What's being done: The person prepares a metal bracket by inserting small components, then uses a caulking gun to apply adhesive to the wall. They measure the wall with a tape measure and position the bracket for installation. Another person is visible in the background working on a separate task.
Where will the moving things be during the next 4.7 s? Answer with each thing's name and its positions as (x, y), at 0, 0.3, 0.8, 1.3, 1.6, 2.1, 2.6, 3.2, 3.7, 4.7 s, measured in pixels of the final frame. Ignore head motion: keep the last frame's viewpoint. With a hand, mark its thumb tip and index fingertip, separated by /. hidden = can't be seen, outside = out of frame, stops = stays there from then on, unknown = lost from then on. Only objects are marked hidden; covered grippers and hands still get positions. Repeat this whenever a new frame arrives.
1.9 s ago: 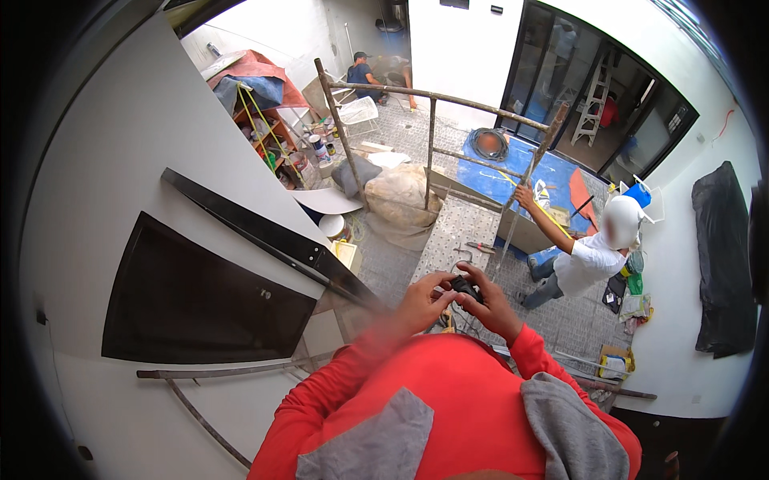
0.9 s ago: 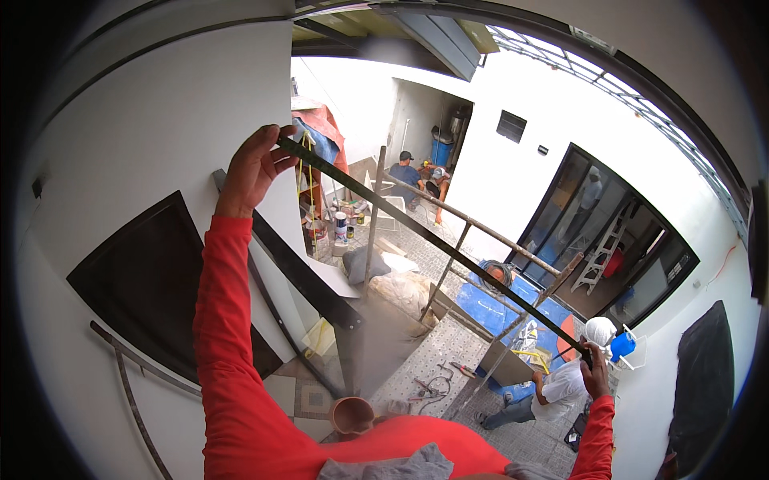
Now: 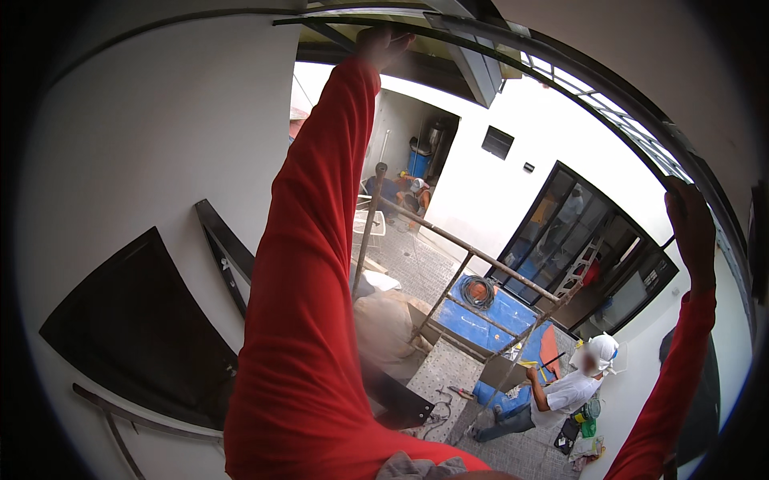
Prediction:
black tape measure: (673, 184) (681, 167) (674, 164) (671, 163) (670, 161) (668, 158) (668, 156) (672, 170) (617, 287) (522, 468)
left hand: (402, 28)/(403, 28) (398, 9)/(404, 10) (406, 8)/(409, 8) (406, 7)/(410, 6) (405, 9)/(411, 6) (404, 9)/(409, 8) (406, 8)/(411, 7) (404, 4)/(408, 2) (374, 69)/(383, 69) (514, 450)/(510, 449)
right hand: (672, 196)/(674, 180) (681, 174)/(682, 161) (670, 172)/(673, 165) (667, 169)/(669, 166) (666, 167)/(670, 164) (665, 163)/(669, 163) (668, 165)/(671, 164) (682, 183)/(684, 172) (614, 291)/(608, 272) (525, 462)/(524, 451)

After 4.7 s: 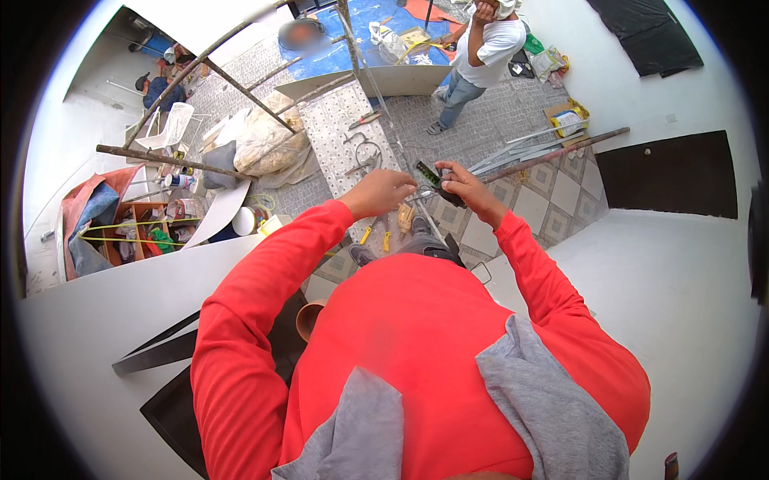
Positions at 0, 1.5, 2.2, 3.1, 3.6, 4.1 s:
black tape measure: (449, 191) (459, 246) (460, 252) hidden hidden hidden
left hand: (409, 189)/(410, 184) (448, 248)/(446, 244) (450, 254)/(447, 251) (174, 298)/(174, 293) (176, 310)/(181, 307) (172, 324)/(179, 322)
right hand: (444, 184)/(434, 167) (458, 235)/(448, 237) (458, 246)/(465, 254) (445, 84)/(447, 53) (444, 272)/(438, 263) (437, 258)/(433, 252)

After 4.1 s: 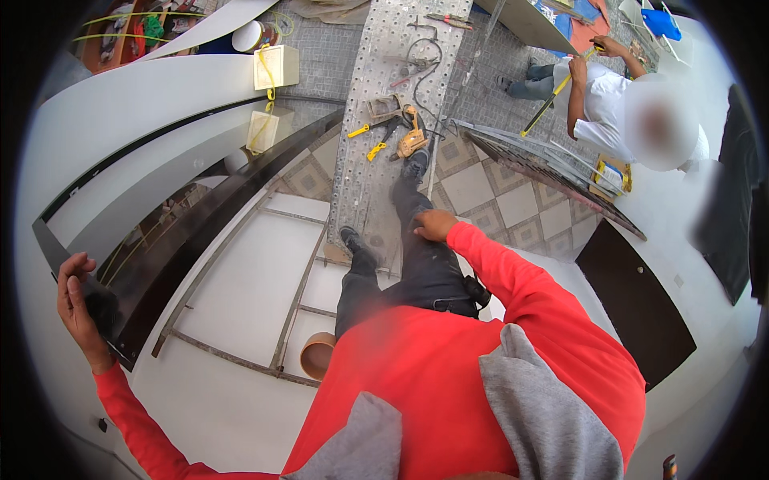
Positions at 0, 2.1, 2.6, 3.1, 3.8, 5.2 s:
black hand rivet gun with yellow handles: (383, 128) (389, 134) (380, 142) (386, 146) (278, 439) (205, 453)
right hand: (415, 236)/(415, 223) (386, 146)/(397, 140) (380, 148)/(390, 141) (388, 157)/(385, 141) (281, 385)/(264, 390) (197, 440)/(202, 439)

